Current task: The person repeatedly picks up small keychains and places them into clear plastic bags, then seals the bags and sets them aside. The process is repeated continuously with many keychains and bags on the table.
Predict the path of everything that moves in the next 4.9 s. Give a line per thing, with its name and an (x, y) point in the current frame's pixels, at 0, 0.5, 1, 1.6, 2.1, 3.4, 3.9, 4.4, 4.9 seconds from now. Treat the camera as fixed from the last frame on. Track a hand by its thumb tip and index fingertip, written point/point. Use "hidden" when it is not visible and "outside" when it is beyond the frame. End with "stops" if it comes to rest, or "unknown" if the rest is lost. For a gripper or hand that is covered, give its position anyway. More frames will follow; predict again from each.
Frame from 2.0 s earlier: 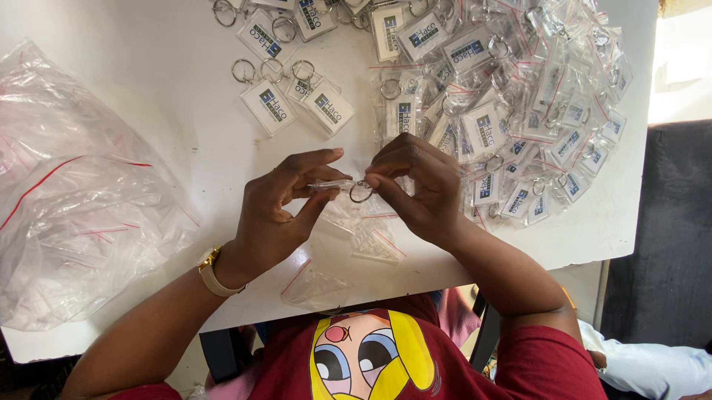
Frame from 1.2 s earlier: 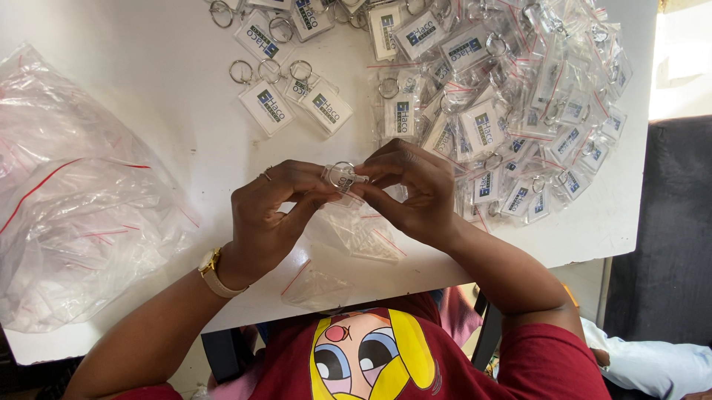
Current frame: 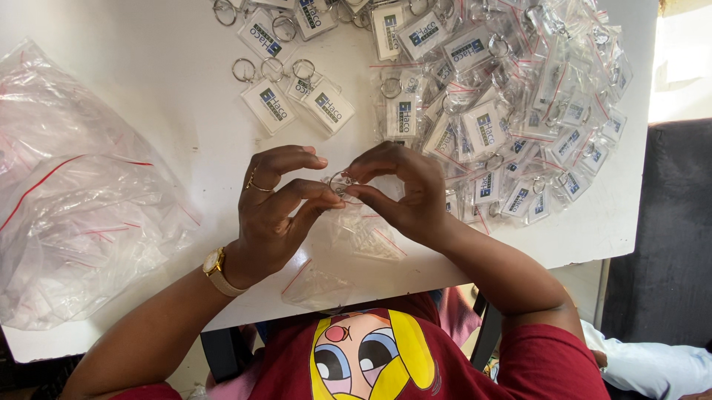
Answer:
clear acrylic logo keychain: (339, 187) (340, 185) (342, 186) (345, 187) (343, 197) hidden hidden (576, 84) (576, 84)
small clear zip bag: (338, 192) (340, 188) (340, 190) (343, 192) (343, 200) hidden hidden (576, 82) (576, 82)
left hand: (338, 196)/(334, 200) (328, 189)/(327, 194) (333, 189)/(323, 170) (336, 189)/(339, 193) (339, 195)/(338, 199) (320, 168)/(311, 139) (287, 154)/(260, 122) (269, 148)/(235, 111) (255, 130)/(220, 81)
right hand: (345, 190)/(350, 175) (346, 203)/(342, 165) (358, 189)/(359, 186) (353, 189)/(357, 189) (347, 196)/(349, 196) unknown

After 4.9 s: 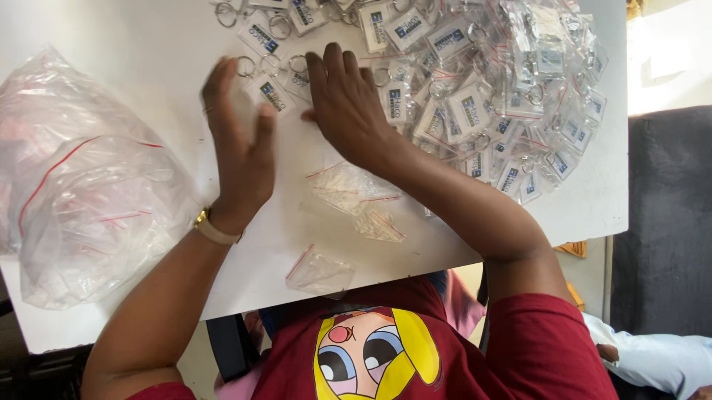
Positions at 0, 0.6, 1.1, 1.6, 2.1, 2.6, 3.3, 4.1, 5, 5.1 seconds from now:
clear acrylic logo keychain: (270, 96) (290, 124) (351, 154) (386, 122) (416, 95) (404, 108) (365, 160) (347, 148) (327, 144) (330, 139)
clear acrylic logo keychain: (330, 102) (337, 112) (378, 166) (400, 142) (422, 127) (414, 134) (392, 144) (381, 148) (384, 147) (391, 146)
clear acrylic logo keychain: (298, 82) (322, 99) hidden hidden hidden hidden hidden hidden hidden hidden
small clear zip bag: (335, 181) (335, 181) (335, 181) (320, 153) (332, 151) (337, 149) (341, 168) (331, 154) (320, 148) (323, 143)
left hand: (259, 108)/(226, 66) (311, 137)/(263, 74) (351, 186)/(312, 113) (318, 145)/(304, 154) (345, 168)/(320, 140) (319, 134)/(315, 135) (331, 157)/(319, 164) (332, 153)/(325, 151) (311, 143)/(297, 139) (307, 139)/(298, 136)
right hand: (309, 119)/(314, 65) (322, 108)/(312, 84) (348, 149)/(336, 131) (385, 97)/(375, 104) (424, 71)/(413, 89) (408, 83)/(402, 95) (351, 164)/(358, 149) (334, 148)/(339, 136) (338, 150)/(352, 147) (342, 145)/(353, 144)

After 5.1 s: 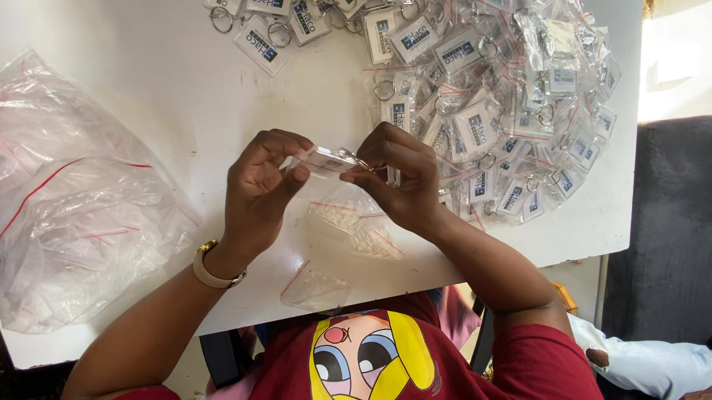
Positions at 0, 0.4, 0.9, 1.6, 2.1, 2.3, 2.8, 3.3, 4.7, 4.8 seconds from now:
clear acrylic logo keychain: (328, 161) (323, 168) (330, 173) (300, 183) (310, 180) (310, 177) (321, 185) (330, 182) (403, 127) (475, 83)
clear acrylic logo keychain: (392, 176) (394, 184) (395, 183) (374, 186) (376, 187) (380, 189) (372, 192) (386, 191) (480, 154) (569, 141)
small clear zip bag: (320, 164) (317, 170) (325, 177) (298, 186) (307, 185) (308, 179) (320, 187) (328, 185) (402, 126) (479, 83)
left hand: (304, 165)/(294, 160) (304, 165)/(307, 155) (305, 174)/(317, 165) (280, 152)/(296, 160) (290, 159)/(305, 166) (309, 171)/(320, 171) (316, 172)/(316, 182) (323, 178)/(321, 183) (297, 158)/(297, 161) (304, 165)/(303, 165)
right hand: (341, 172)/(352, 170) (347, 166)/(345, 166) (352, 165)/(349, 161) (327, 180)/(327, 165) (330, 179)/(328, 173) (338, 177)/(336, 178) (329, 184)/(330, 180) (336, 182)/(338, 180) (441, 117)/(444, 142) (539, 79)/(535, 114)

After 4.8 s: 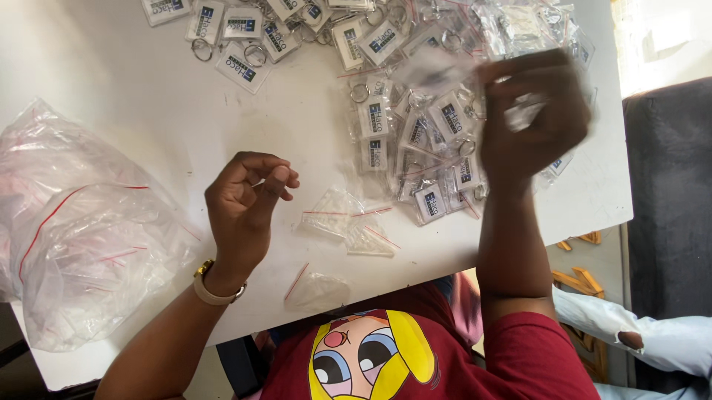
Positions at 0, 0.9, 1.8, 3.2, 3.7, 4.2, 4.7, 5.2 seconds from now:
clear acrylic logo keychain: (436, 73) (450, 76) (435, 63) stops
clear acrylic logo keychain: (523, 113) (536, 76) (372, 159) (370, 148) (364, 178) (361, 167) (349, 165) (347, 169)
clear acrylic logo keychain: hidden hidden (384, 176) (376, 161) (371, 184) (376, 172) (382, 160) (382, 168)
small clear zip bag: (326, 222) (326, 222) hidden (335, 182) (323, 190) (315, 186) (331, 193) (324, 185)
left hand: (285, 169)/(285, 170) (296, 165)/(297, 161) (333, 224)/(331, 200) (327, 195)/(329, 182) (318, 185)/(313, 186) (319, 188)/(310, 192) stops
right hand: (487, 60)/(487, 92) (492, 55)/(508, 67) (370, 167)/(341, 121) (341, 162)/(343, 136) (323, 187)/(325, 159) (343, 165)/(338, 140) (347, 160)/(347, 163) (339, 173)/(339, 170)

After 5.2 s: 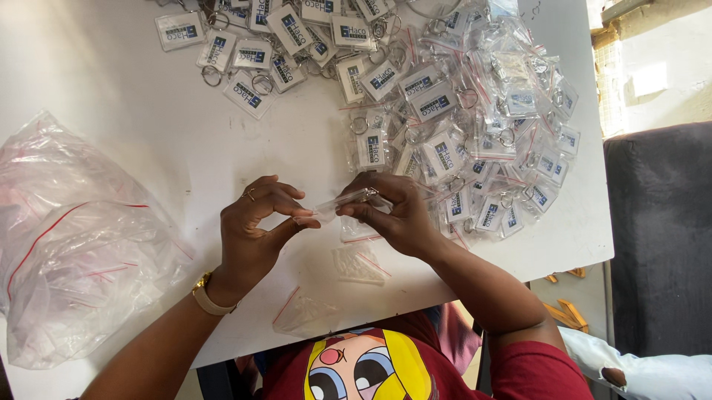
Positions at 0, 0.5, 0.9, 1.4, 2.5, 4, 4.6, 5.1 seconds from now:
clear acrylic logo keychain: (347, 201) (341, 205) (335, 208) (335, 215) (325, 212) (333, 216) (328, 225) (330, 226)
left hand: (315, 218)/(310, 217) (313, 215)/(309, 215) (314, 210)/(314, 208) (317, 219)/(319, 217) (311, 209)/(315, 209) (309, 215)/(315, 206) (307, 219)/(322, 210) (329, 234)/(325, 225)
right hand: (340, 205)/(339, 202) (336, 210)/(337, 203) (339, 207)/(341, 203) (336, 220)/(340, 215) (341, 212)/(349, 208) (353, 219)/(358, 214) (337, 230)/(339, 228) (340, 221)/(344, 220)

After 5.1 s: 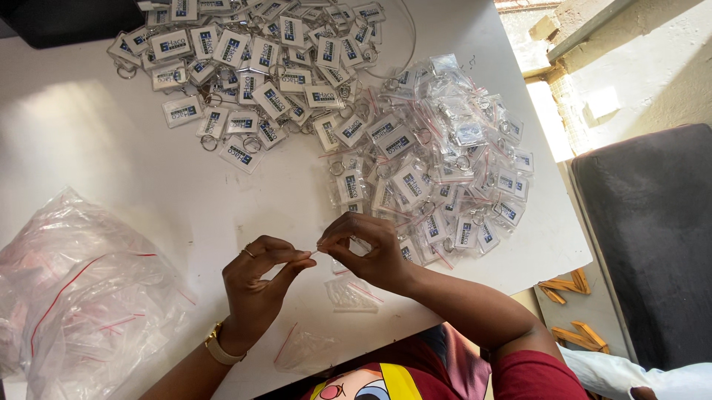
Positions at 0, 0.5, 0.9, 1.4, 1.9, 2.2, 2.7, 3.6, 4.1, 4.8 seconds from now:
clear acrylic logo keychain: (313, 253) (305, 247) (282, 240) (284, 242) (288, 235) (301, 242) (298, 236) (331, 202) stops
clear acrylic logo keychain: hidden hidden (347, 249) (348, 254) (347, 246) (348, 250) (353, 245) (407, 184) (371, 207) (366, 213)
small clear zip bag: (311, 254) (304, 252) (292, 247) (298, 253) (303, 246) (312, 255) (309, 248) (344, 216) stops
small clear zip bag: (339, 267) (339, 267) (339, 267) (339, 267) (339, 267) (339, 267) (339, 267) (339, 267) (334, 263) (307, 251)
left hand: (313, 262)/(308, 253) (288, 240)/(289, 248) (265, 237)/(268, 245) (279, 243)/(280, 250) (294, 247)/(295, 249) (305, 252)/(306, 255) (297, 246)/(297, 252) (315, 262)/(313, 243) (318, 268)/(320, 262) (300, 247)/(299, 237)
right hand: (320, 247)/(323, 245) (318, 246)/(321, 237) (308, 255)/(313, 248) (314, 252)/(319, 252) (312, 249)/(318, 244) (311, 249)/(316, 248) (315, 244)/(322, 244) (392, 176)/(399, 162) (358, 201)/(369, 198) (370, 194)/(363, 185)

